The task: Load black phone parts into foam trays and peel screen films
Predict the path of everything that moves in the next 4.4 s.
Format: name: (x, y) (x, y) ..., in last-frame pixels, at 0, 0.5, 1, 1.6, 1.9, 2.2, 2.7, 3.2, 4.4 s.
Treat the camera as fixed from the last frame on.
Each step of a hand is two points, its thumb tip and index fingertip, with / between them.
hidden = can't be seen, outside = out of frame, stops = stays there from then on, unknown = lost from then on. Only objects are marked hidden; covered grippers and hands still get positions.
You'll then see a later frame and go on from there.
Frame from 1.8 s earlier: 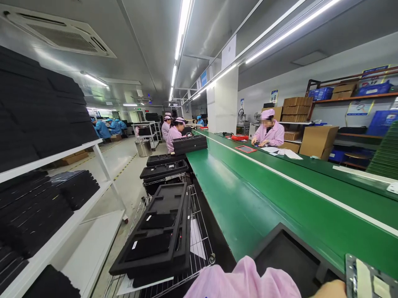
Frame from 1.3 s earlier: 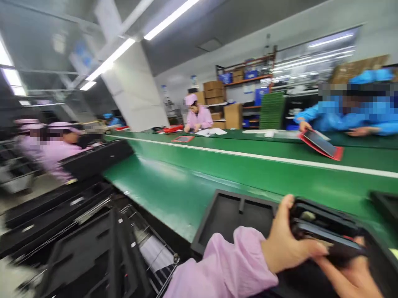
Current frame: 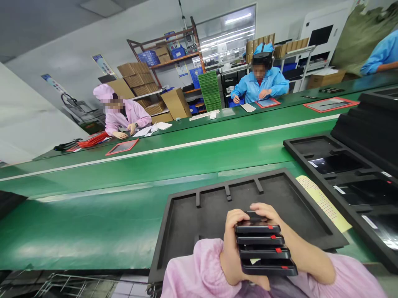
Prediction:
stack of black phones: (262, 246) (252, 218) (247, 214) (243, 206) (245, 208) (247, 213) (250, 207) (258, 211) (263, 236)
left hand: outside/(245, 218) (235, 179)/(241, 181) (240, 175)/(240, 174) (234, 174)/(242, 176) (237, 176)/(243, 176) (238, 178)/(244, 177) (243, 178)/(245, 173) (263, 231)/(248, 202) (257, 244)/(253, 219)
right hand: (258, 239)/(254, 215) (250, 225)/(246, 198) (245, 198)/(245, 181) (247, 204)/(243, 182) (246, 202)/(244, 182) (250, 192)/(243, 179) (259, 217)/(250, 221) (253, 226)/(255, 199) (263, 261)/(264, 227)

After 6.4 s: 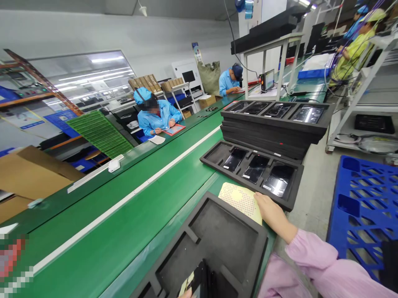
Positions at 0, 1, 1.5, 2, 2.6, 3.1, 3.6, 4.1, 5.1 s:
yellow sticker sheet: (241, 201) (239, 200) (244, 200) (246, 200) (246, 197) (202, 252) stops
right hand: (254, 204)/(250, 198) (231, 191)/(229, 188) (232, 192)/(232, 190) (232, 191)/(235, 191) (238, 189)/(238, 193) outside outside outside outside

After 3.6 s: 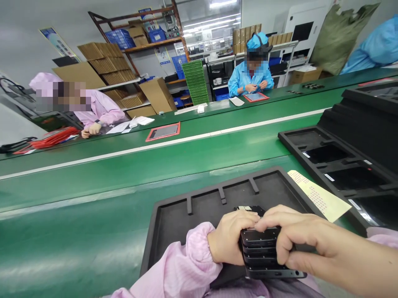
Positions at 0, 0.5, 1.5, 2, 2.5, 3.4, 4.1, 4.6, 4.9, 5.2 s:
stack of black phones: (266, 247) (265, 248) (269, 247) (267, 241) (265, 242) (261, 225) (264, 233) (266, 240) stops
yellow sticker sheet: (320, 197) (320, 197) (320, 197) (320, 197) (320, 197) (333, 187) (336, 186) (325, 191) (319, 191) (317, 194)
small round sticker: hidden (283, 268) (280, 265) (277, 257) (276, 259) hidden hidden (276, 257) stops
left hand: (265, 253)/(261, 226) (265, 256)/(262, 230) (261, 257)/(260, 226) (261, 258)/(259, 223) (256, 256)/(259, 224) (249, 244)/(251, 221) unknown
right hand: (275, 254)/(288, 274) (283, 260)/(275, 270) (291, 256)/(290, 248) (288, 248)/(287, 239) unknown

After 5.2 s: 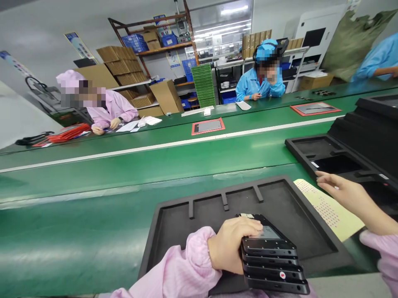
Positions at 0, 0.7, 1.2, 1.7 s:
right hand: (318, 184)/(318, 187) (272, 255)/(280, 275) (281, 258)/(266, 244) (298, 287)/(305, 286)

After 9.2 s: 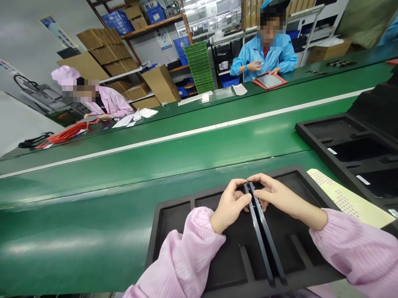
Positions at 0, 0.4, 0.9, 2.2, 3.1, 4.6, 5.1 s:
stack of black phones: (264, 232) (262, 226) (261, 224) (266, 230) (285, 259) (276, 270) outside
left hand: (254, 195)/(246, 185) (254, 194)/(247, 184) (253, 193)/(246, 184) (259, 212)/(249, 182) (272, 248)/(263, 238) (256, 245)/(259, 245) outside/(264, 296)
right hand: (252, 193)/(246, 183) (253, 192)/(248, 183) (253, 193)/(249, 184) (259, 205)/(248, 180) outside/(303, 284) outside/(281, 287) unknown

